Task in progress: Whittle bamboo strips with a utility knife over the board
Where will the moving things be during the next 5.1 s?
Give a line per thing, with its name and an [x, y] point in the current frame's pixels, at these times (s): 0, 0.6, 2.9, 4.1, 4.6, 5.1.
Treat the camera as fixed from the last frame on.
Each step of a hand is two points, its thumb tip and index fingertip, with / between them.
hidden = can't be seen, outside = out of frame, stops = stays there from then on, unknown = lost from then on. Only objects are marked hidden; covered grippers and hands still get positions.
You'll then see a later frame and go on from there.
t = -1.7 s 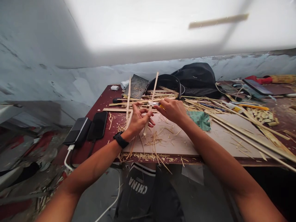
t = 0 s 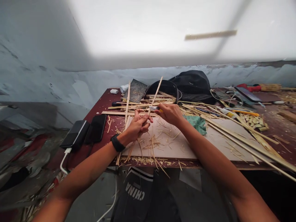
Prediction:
thin bamboo strip: [150, 110] [148, 117] hidden [146, 131] [146, 138] [142, 140]
yellow utility knife: [160, 110] [167, 106] [187, 117] [157, 107] [161, 105] [153, 111]
right hand: [153, 111]/[158, 112] [161, 104]/[164, 109] [168, 104]/[150, 110] [146, 107]/[154, 114] [150, 103]/[154, 106] [146, 108]/[154, 113]

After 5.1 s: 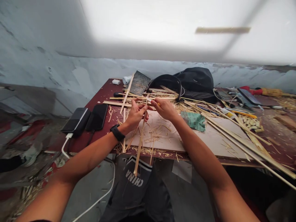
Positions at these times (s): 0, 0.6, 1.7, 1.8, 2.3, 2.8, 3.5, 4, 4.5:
thin bamboo strip: [142, 131] [156, 119] [148, 114] [149, 113] [146, 112] [144, 112] [145, 112] [147, 112] [149, 115]
yellow utility knife: [156, 104] [181, 93] [170, 96] [172, 98] [159, 109] [157, 104] [182, 93] [158, 110] [182, 90]
left hand: [150, 105]/[141, 102] [160, 118]/[155, 112] [152, 109]/[145, 108] [153, 110]/[146, 108] [151, 107]/[144, 106] [149, 106]/[142, 106] [150, 108]/[141, 107] [150, 108]/[144, 108] [152, 110]/[145, 110]
right hand: [150, 100]/[156, 107] [176, 83]/[173, 91] [165, 94]/[167, 99] [166, 95]/[168, 100] [155, 106]/[160, 111] [154, 101]/[159, 102] [178, 90]/[180, 95] [151, 109]/[155, 113] [175, 91]/[180, 95]

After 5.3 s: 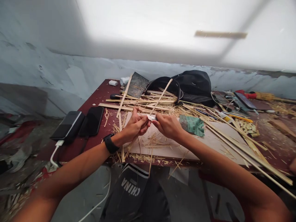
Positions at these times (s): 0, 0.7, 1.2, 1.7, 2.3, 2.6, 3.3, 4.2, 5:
yellow utility knife: [159, 120] [166, 104] [167, 101] [164, 103] [185, 91] [185, 98] [160, 118] [174, 101] [159, 121]
right hand: [151, 121]/[156, 122] [160, 101]/[163, 105] [161, 99]/[166, 100] [159, 102]/[163, 104] [178, 90]/[183, 94] [182, 95]/[184, 100] [153, 118]/[159, 120] [169, 98]/[173, 103] [152, 121]/[160, 123]

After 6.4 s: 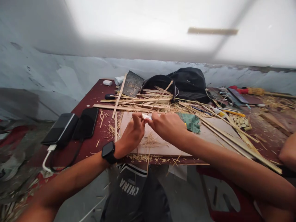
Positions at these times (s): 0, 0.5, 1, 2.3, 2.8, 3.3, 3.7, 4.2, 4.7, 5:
thin bamboo strip: [148, 115] [144, 114] [145, 116] [144, 114] [144, 118] [147, 120] [147, 120] [148, 120] [151, 122] [151, 122]
yellow utility knife: [156, 120] [157, 114] [166, 112] [155, 112] [169, 93] [193, 86] [172, 95] [183, 92] [187, 90] [181, 97]
left hand: [145, 122]/[140, 120] [143, 124]/[143, 121] [145, 122]/[141, 121] [145, 116]/[138, 114] [144, 118]/[138, 117] [147, 121]/[139, 122] [149, 120]/[141, 121] [150, 122]/[140, 121] [153, 126]/[145, 122] [152, 126]/[144, 123]
right hand: [146, 120]/[156, 121] [154, 109]/[161, 110] [161, 111]/[167, 113] [147, 114]/[154, 112] [162, 92]/[167, 95] [187, 83]/[190, 88] [166, 95]/[171, 97] [179, 88]/[177, 96] [181, 84]/[175, 89] [175, 89]/[174, 95]

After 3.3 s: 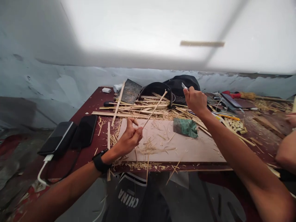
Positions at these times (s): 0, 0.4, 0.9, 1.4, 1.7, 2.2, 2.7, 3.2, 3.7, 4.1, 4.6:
thin bamboo strip: [145, 125] [145, 125] [146, 125] [149, 127] [149, 127] [151, 126] [153, 127] stops
yellow utility knife: [188, 92] [169, 101] [179, 97] [182, 95] [177, 102] [180, 104] [178, 105] stops
left hand: [145, 126]/[137, 127] [147, 126]/[139, 127] [147, 127]/[137, 127] [150, 131]/[142, 127] [150, 131]/[142, 128] [153, 131]/[142, 126] [153, 135]/[142, 126] [153, 137]/[144, 128] stops
right hand: [182, 89]/[185, 93] [163, 101]/[168, 102] [174, 94]/[173, 101] [176, 90]/[171, 95] [171, 95]/[170, 100] [174, 98]/[170, 100] [173, 99]/[171, 100] [171, 100]/[168, 99] [174, 97]/[172, 103] [172, 98]/[170, 103] [172, 99]/[169, 103]

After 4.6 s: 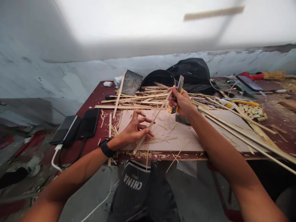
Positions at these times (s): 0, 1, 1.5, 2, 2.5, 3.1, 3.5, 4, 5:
thin bamboo strip: [154, 120] [154, 119] [154, 120] [144, 111] [143, 107] [141, 103] [142, 106] [145, 112] [146, 111]
yellow utility knife: [178, 94] [178, 94] [178, 94] [156, 104] [149, 114] [159, 103] [154, 110] [163, 99] [163, 102]
left hand: [153, 129]/[144, 120] [153, 129]/[143, 119] [153, 129]/[144, 119] [144, 115]/[136, 113] [144, 113]/[135, 113] [140, 115]/[132, 115] [143, 114]/[135, 115] [145, 118]/[139, 119] [145, 118]/[138, 118]
right hand: [171, 86]/[169, 92] [171, 86]/[168, 91] [172, 86]/[169, 91] [153, 102]/[156, 107] [143, 115]/[150, 116] [154, 103]/[158, 107] [148, 111]/[153, 114] [161, 95]/[165, 99] [158, 100]/[163, 102]

